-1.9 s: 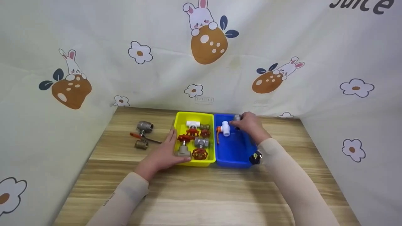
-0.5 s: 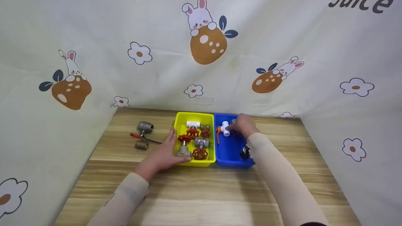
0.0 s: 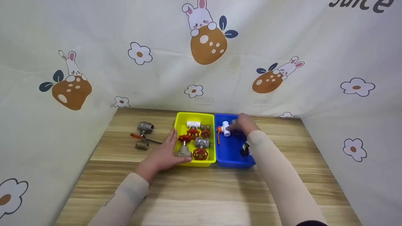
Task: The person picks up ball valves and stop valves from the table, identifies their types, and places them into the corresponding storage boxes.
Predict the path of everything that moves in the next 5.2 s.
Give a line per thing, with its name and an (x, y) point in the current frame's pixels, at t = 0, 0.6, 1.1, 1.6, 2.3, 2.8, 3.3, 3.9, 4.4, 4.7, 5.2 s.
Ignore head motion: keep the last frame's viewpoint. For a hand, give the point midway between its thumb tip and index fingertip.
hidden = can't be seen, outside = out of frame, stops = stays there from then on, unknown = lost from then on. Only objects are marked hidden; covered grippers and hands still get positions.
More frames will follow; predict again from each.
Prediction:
right hand: (229, 130) (229, 130) (232, 130) (232, 130) (234, 130) (239, 125) (248, 130) (253, 140) (250, 145) (249, 147) (247, 149)

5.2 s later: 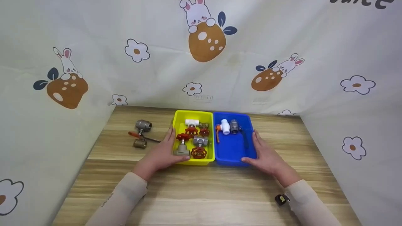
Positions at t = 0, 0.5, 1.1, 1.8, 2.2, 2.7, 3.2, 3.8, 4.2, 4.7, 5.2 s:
left hand: (180, 144) (180, 144) (180, 144) (172, 134) (156, 128) (149, 130) (148, 131) stops

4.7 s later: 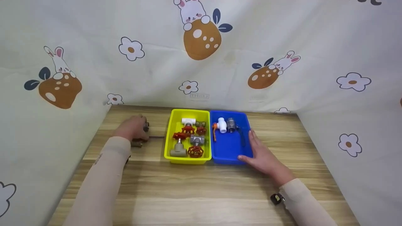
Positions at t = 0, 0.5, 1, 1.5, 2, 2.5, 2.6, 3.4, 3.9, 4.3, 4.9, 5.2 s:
silver ball valve with long brown lever: (145, 126) (146, 127) (146, 127) (146, 121) (148, 117) (166, 118) (172, 119) (199, 125) (212, 128) (222, 132) (228, 134) (230, 136)
left hand: (143, 134) (145, 133) (144, 135) (145, 130) (149, 123) (167, 125) (173, 126) (198, 132) (212, 135) (222, 137) (228, 137) (229, 139)

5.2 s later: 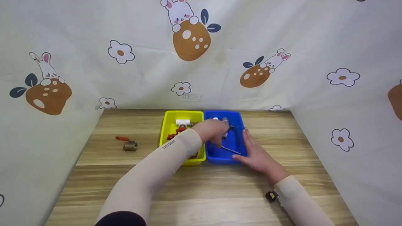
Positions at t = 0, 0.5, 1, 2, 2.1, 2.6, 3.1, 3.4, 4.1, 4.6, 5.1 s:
silver ball valve with long brown lever: (224, 136) (223, 139) (223, 143) (222, 146) (222, 146) (221, 145) (221, 142) stops
left hand: (223, 139) (223, 144) (220, 145) (218, 146) (218, 146) (219, 145) (223, 142) (225, 138) (201, 124) (171, 117) (155, 118)

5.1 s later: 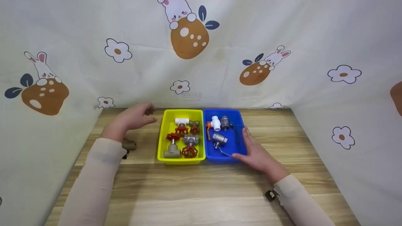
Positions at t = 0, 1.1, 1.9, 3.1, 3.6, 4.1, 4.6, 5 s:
brass ball valve with red lever: (129, 145) (129, 145) (129, 146) (131, 143) (133, 142) (134, 141) (136, 137) (139, 131)
left hand: (154, 117) (135, 123) (136, 140) (131, 148) (133, 148) (135, 147) (137, 145) (140, 139)

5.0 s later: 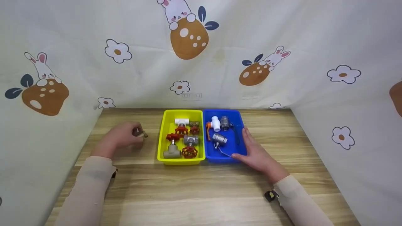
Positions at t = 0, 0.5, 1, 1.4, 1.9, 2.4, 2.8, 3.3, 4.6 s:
brass ball valve with red lever: (139, 132) (147, 127) (154, 126) (166, 124) (184, 124) (205, 125) (218, 127) (227, 128) hidden
left hand: (140, 139) (148, 133) (155, 132) (166, 130) (184, 130) (204, 132) (215, 134) (224, 135) (237, 129)

